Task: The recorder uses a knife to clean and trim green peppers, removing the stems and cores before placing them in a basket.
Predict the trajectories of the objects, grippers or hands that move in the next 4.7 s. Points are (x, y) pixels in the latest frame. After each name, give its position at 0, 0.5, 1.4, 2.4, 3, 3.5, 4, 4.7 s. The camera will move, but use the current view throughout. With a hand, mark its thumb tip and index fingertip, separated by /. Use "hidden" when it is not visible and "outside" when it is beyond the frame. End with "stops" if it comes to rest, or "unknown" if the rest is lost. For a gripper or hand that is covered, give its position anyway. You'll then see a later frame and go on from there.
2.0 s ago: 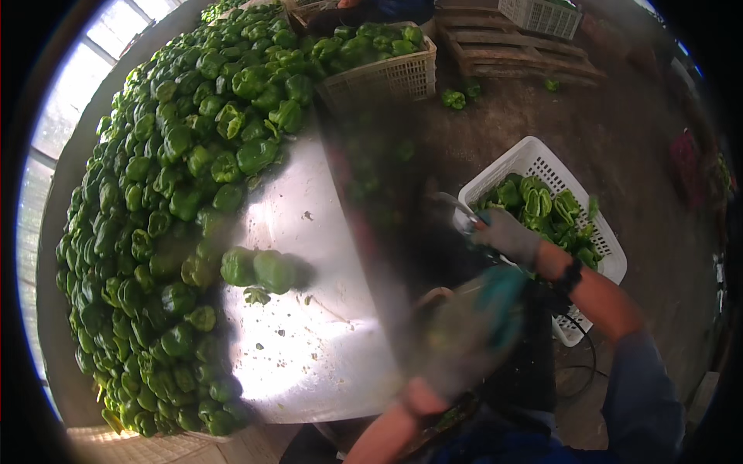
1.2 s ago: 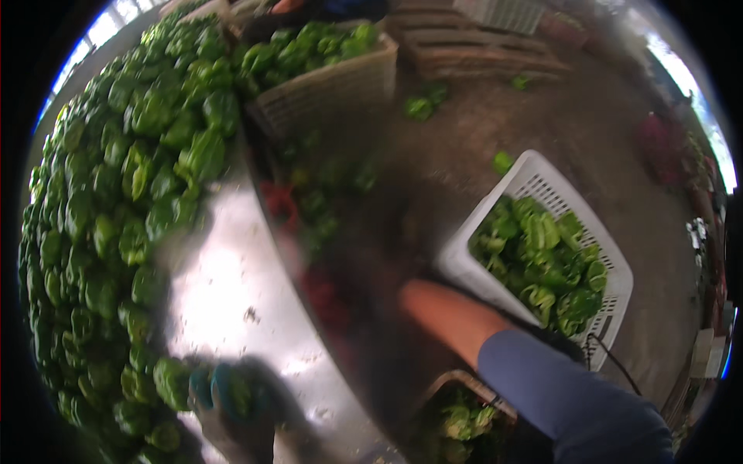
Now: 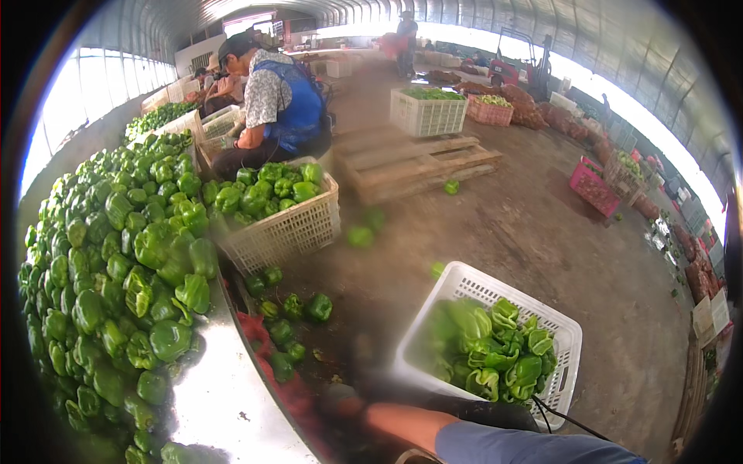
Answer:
small curved knife: hidden (282, 380) outside outside outside hidden hidden hidden
green bell pepper: hidden (306, 419) outside stops
right hand: (314, 395)/(312, 386) (293, 413)/(307, 380) outside outside outside outside outside outside

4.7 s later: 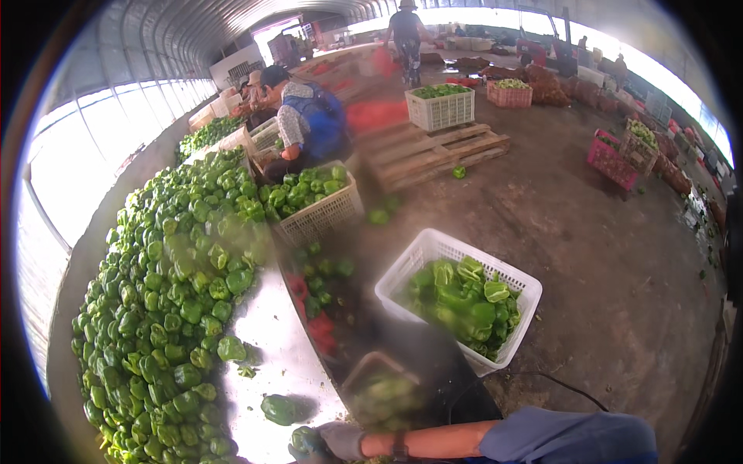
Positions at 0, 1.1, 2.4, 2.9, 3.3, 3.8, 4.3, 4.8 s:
small curved knife: hidden hidden hidden hidden (314, 404) (313, 402) (345, 381) (336, 402)
green bell pepper: (305, 440) (312, 459) (306, 420) (332, 451) (332, 462) (324, 426) (355, 410) (346, 437)
left hand: (305, 435)/(304, 436) outside/(294, 453) (311, 439)/(299, 428) (332, 462)/(332, 454) (332, 461)/(331, 449) outside/(284, 458) (335, 416)/(305, 401) (356, 428)/(337, 415)
right hand: (321, 435)/(316, 434) (323, 444)/(325, 438) (311, 436)/(314, 432) (328, 440)/(329, 426) (330, 430)/(329, 425) (329, 422)/(321, 423) (367, 399)/(353, 395) (360, 433)/(350, 426)

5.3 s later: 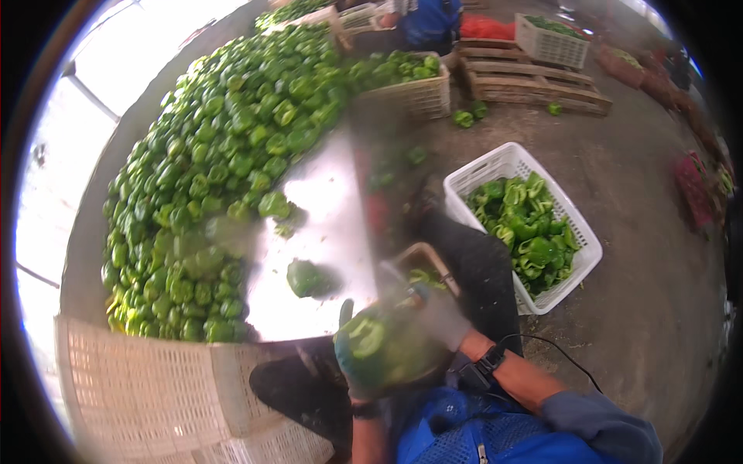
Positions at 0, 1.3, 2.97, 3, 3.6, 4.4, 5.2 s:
small curved knife: (402, 282) hidden (501, 229) (483, 232) hidden hidden hidden
green bell pepper: (366, 336) (389, 348) hidden hidden hidden hidden hidden
green bell pepper: (306, 277) (306, 277) (318, 291) (316, 297) (313, 304) (312, 314) (322, 314)
left hand: (342, 329)/(348, 301) (423, 359)/(407, 334) (330, 302)/(293, 283) (336, 307)/(295, 285) (334, 315)/(308, 303) (318, 307)/(325, 303) (324, 323)/(309, 314)
right hand: (396, 310)/(411, 296) (387, 333)/(384, 329) (492, 255)/(498, 246) (483, 259)/(488, 251) (345, 327)/(351, 317) (360, 337)/(358, 321) (341, 313)/(319, 300)

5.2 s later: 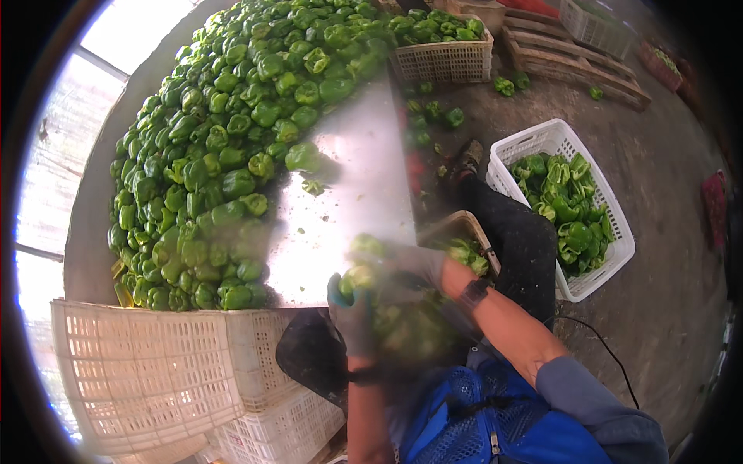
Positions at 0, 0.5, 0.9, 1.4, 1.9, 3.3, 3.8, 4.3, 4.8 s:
green bell pepper: (360, 277) (364, 297) (364, 299) hidden hidden hidden hidden hidden hidden
green pepper half: (368, 246) (346, 257) stops
left hand: (356, 286)/(340, 274) (368, 301)/(347, 285) (368, 304)/(348, 288) (403, 191)/(392, 180) (445, 133)/(436, 124) (441, 133)/(432, 126) (440, 143)/(432, 134) (445, 148)/(437, 141) (422, 238)/(418, 224)
right hand: (376, 276)/(352, 260) (367, 266)/(347, 249) (374, 299)/(371, 265) (366, 289)/(366, 277) (393, 280)/(396, 274) (436, 272)/(442, 263) (412, 304)/(413, 294) (413, 297)/(415, 290) (408, 337)/(406, 328)

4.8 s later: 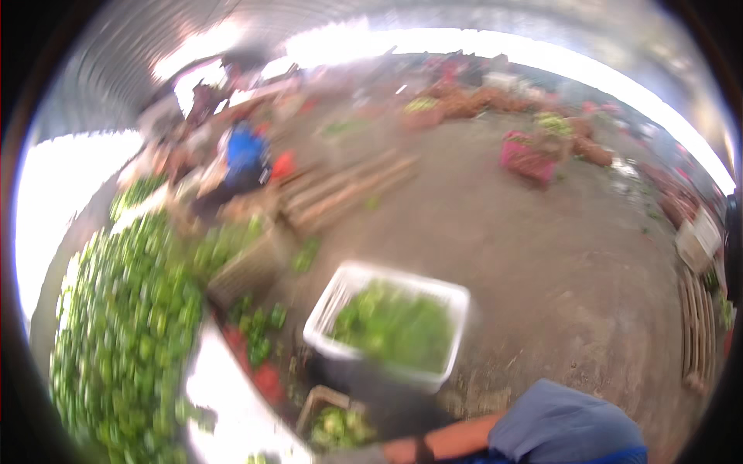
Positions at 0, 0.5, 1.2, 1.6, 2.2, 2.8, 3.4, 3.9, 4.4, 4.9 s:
small curved knife: hidden hidden hidden (295, 434) (377, 338) (297, 453) (319, 440) (298, 443) (312, 428) (326, 413)
green bell pepper: hidden outside outside outside (367, 355) hidden hidden hidden hidden hidden
green pepper half: (262, 458) (262, 458) (262, 458) (262, 458) outside outside (314, 461) outside outside outside
left hand: (298, 426)/(292, 417) outside outside outside (267, 461)/outside outside outside outside outside outside/(263, 461)
right hand: outside outside outside (310, 456)/(309, 454) (376, 359)/(377, 340) outside (324, 453)/(324, 445) (317, 456)/(323, 447) outside/(328, 463) (329, 424)/(335, 417)

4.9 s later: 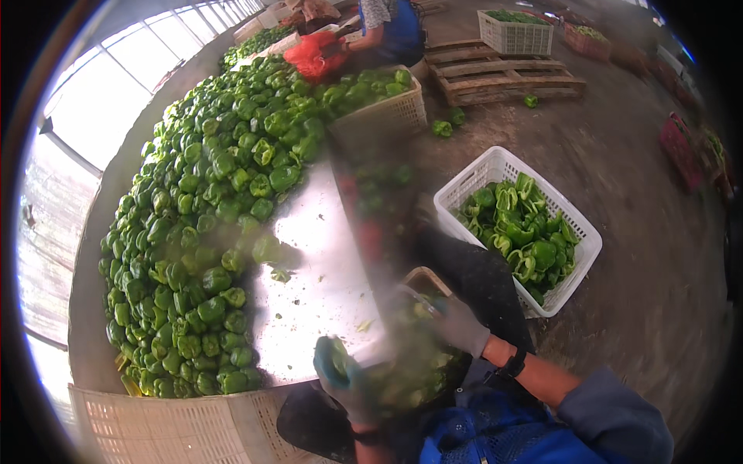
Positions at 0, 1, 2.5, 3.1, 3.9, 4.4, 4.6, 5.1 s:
small curved knife: (423, 302) (388, 331) (388, 273) hidden hidden hidden (364, 329) (348, 335)
green bell pepper: (268, 249) (268, 249) (308, 286) (338, 326) (338, 340) (325, 363) (331, 370) (347, 369)
green pepper half: (338, 358) (358, 350) hidden hidden hidden hidden hidden hidden
left hand: (357, 351)/(332, 336) (369, 353)/(360, 340) (328, 300)/(290, 282) (359, 340)/(333, 329) (348, 332)/(338, 333) (342, 360)/(336, 351) (325, 374)/(332, 357) (369, 367)/(343, 351)
right hand: (421, 316)/(429, 310) (383, 351)/(388, 344) (396, 291)/(398, 280) (365, 344)/(373, 329) (375, 357)/(376, 348) (366, 334)/(355, 329) (364, 339)/(364, 330) (352, 359)/(358, 356)

